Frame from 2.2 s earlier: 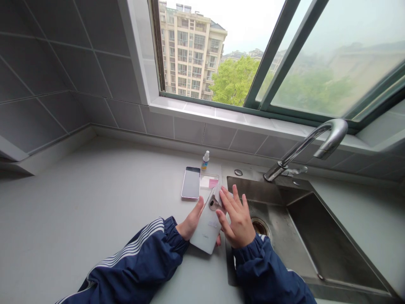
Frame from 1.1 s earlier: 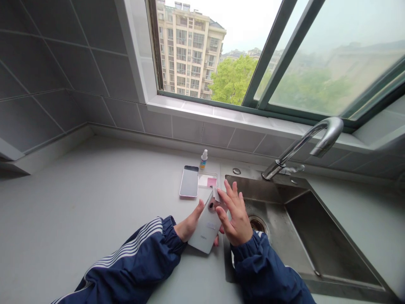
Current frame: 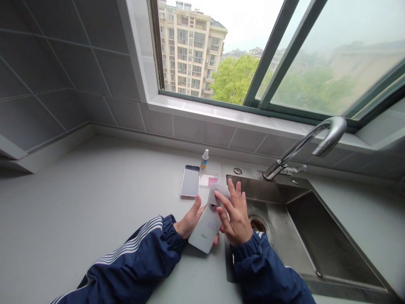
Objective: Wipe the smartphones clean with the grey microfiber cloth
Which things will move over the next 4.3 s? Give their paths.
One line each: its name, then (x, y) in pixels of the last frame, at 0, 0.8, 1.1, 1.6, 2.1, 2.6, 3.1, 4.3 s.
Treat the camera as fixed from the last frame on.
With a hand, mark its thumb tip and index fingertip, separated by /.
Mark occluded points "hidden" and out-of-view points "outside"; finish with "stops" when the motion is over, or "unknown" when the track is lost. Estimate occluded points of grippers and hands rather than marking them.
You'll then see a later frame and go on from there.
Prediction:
white smartphone: (208, 222) (206, 221) (208, 222) (208, 224) (208, 215) (206, 211) (206, 212) (202, 204)
grey microfiber cloth: (219, 194) (211, 199) (221, 195) (220, 194) (224, 189) (213, 193) (214, 192) (207, 203)
left hand: (198, 194)/(225, 206) (199, 195)/(227, 208) (206, 200)/(225, 231) (211, 203)/(224, 231) (203, 194)/(225, 220) (197, 190)/(219, 199) (195, 188)/(218, 195) (202, 189)/(209, 205)
right hand: (220, 208)/(215, 194) (214, 214)/(209, 199) (223, 205)/(221, 188) (223, 210)/(223, 189) (227, 204)/(227, 187) (214, 216)/(217, 193) (216, 215)/(218, 192) (207, 234)/(208, 204)

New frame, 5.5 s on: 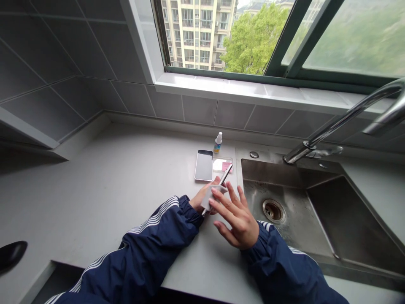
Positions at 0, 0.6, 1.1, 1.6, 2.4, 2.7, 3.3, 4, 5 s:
white smartphone: (218, 190) (219, 196) (219, 195) (220, 198) (219, 192) (218, 195) (219, 195) (219, 196) (216, 198)
grey microfiber cloth: (213, 198) (230, 176) (207, 208) (226, 183) (213, 199) (226, 177) (216, 191) (223, 185) (234, 180)
left hand: (218, 177)/(223, 192) (222, 177)/(228, 191) (222, 178)/(226, 189) (227, 182)/(229, 190) (222, 178)/(227, 191) (226, 181)/(224, 191) unknown
right hand: (218, 218)/(212, 198) (236, 196)/(234, 178) (219, 227)/(205, 212) (234, 203)/(229, 185) (223, 217)/(213, 201) (235, 198)/(229, 181) (226, 212)/(215, 194) (232, 203)/(224, 186) (237, 198)/(238, 178)

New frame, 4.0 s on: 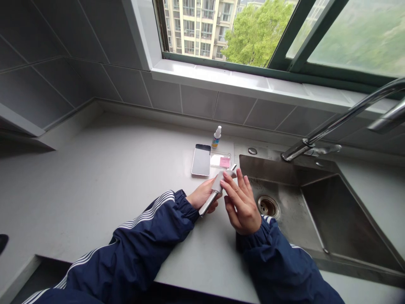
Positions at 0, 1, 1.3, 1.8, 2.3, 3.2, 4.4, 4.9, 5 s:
white smartphone: (216, 191) (214, 193) (215, 196) (216, 201) (218, 202) (229, 193) (224, 191) stops
grey microfiber cloth: (221, 180) (233, 175) (235, 178) (239, 184) (240, 185) (248, 193) (219, 199) (240, 188) (241, 188)
left hand: (222, 175)/(224, 184) (218, 184)/(232, 197) (223, 195)/(236, 187) (225, 204)/(238, 191) (223, 207)/(240, 189) (230, 201)/(239, 198) (225, 198)/(232, 182) (223, 194)/(233, 181) (223, 194)/(232, 181)
right hand: (230, 199)/(222, 181) (235, 194)/(237, 173) (236, 197)/(241, 176) (245, 197)/(242, 175) (244, 188)/(243, 174) (248, 195)/(252, 186) (226, 216)/(227, 199) (239, 204)/(249, 181) (240, 203)/(248, 180)

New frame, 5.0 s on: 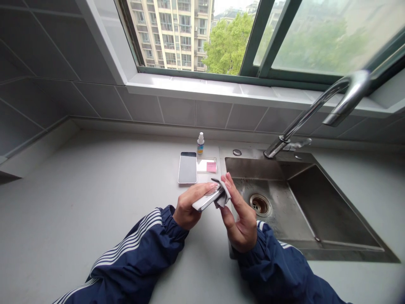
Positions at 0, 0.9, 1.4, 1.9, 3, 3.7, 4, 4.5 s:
grey microfiber cloth: (222, 193) (219, 191) (221, 200) (215, 211) (212, 205) (219, 191) (219, 190) (217, 193)
right hand: (223, 207)/(227, 183) (221, 212)/(226, 188) (225, 205)/(224, 202) (221, 212)/(214, 209) (219, 219)/(206, 212) (218, 219)/(208, 205) (217, 220)/(209, 202) (216, 234)/(212, 202)

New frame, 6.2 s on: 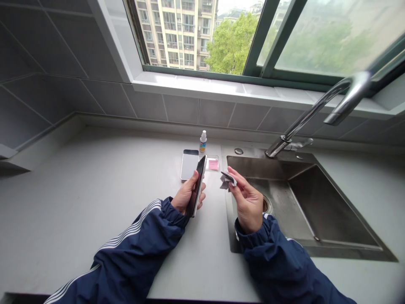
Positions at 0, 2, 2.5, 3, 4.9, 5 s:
white smartphone: (197, 187) hidden (204, 203) (207, 194) hidden (206, 197)
grey microfiber cloth: (228, 180) (196, 206) (217, 183) (195, 205) (217, 190) (218, 189)
right hand: (231, 184)/(229, 174) (199, 233)/(189, 211) (223, 197)/(217, 179) (202, 227)/(192, 207) (219, 194)/(213, 188) (221, 193)/(215, 189)

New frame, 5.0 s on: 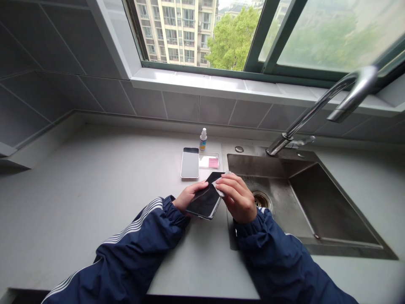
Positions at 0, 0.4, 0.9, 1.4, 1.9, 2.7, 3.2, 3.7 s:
white smartphone: (206, 196) (237, 177) (220, 197) (217, 192) (214, 190) stops
grey microfiber cloth: (218, 187) (243, 186) (225, 188) (248, 178) (229, 192) (228, 186) (232, 194) (230, 190)
right hand: (222, 192)/(216, 187) (232, 183)/(233, 178) (224, 191)/(221, 184) (242, 176)/(243, 169) (233, 208)/(230, 191) (221, 209)/(237, 184) (221, 216)/(238, 185) (224, 214)/(235, 181)

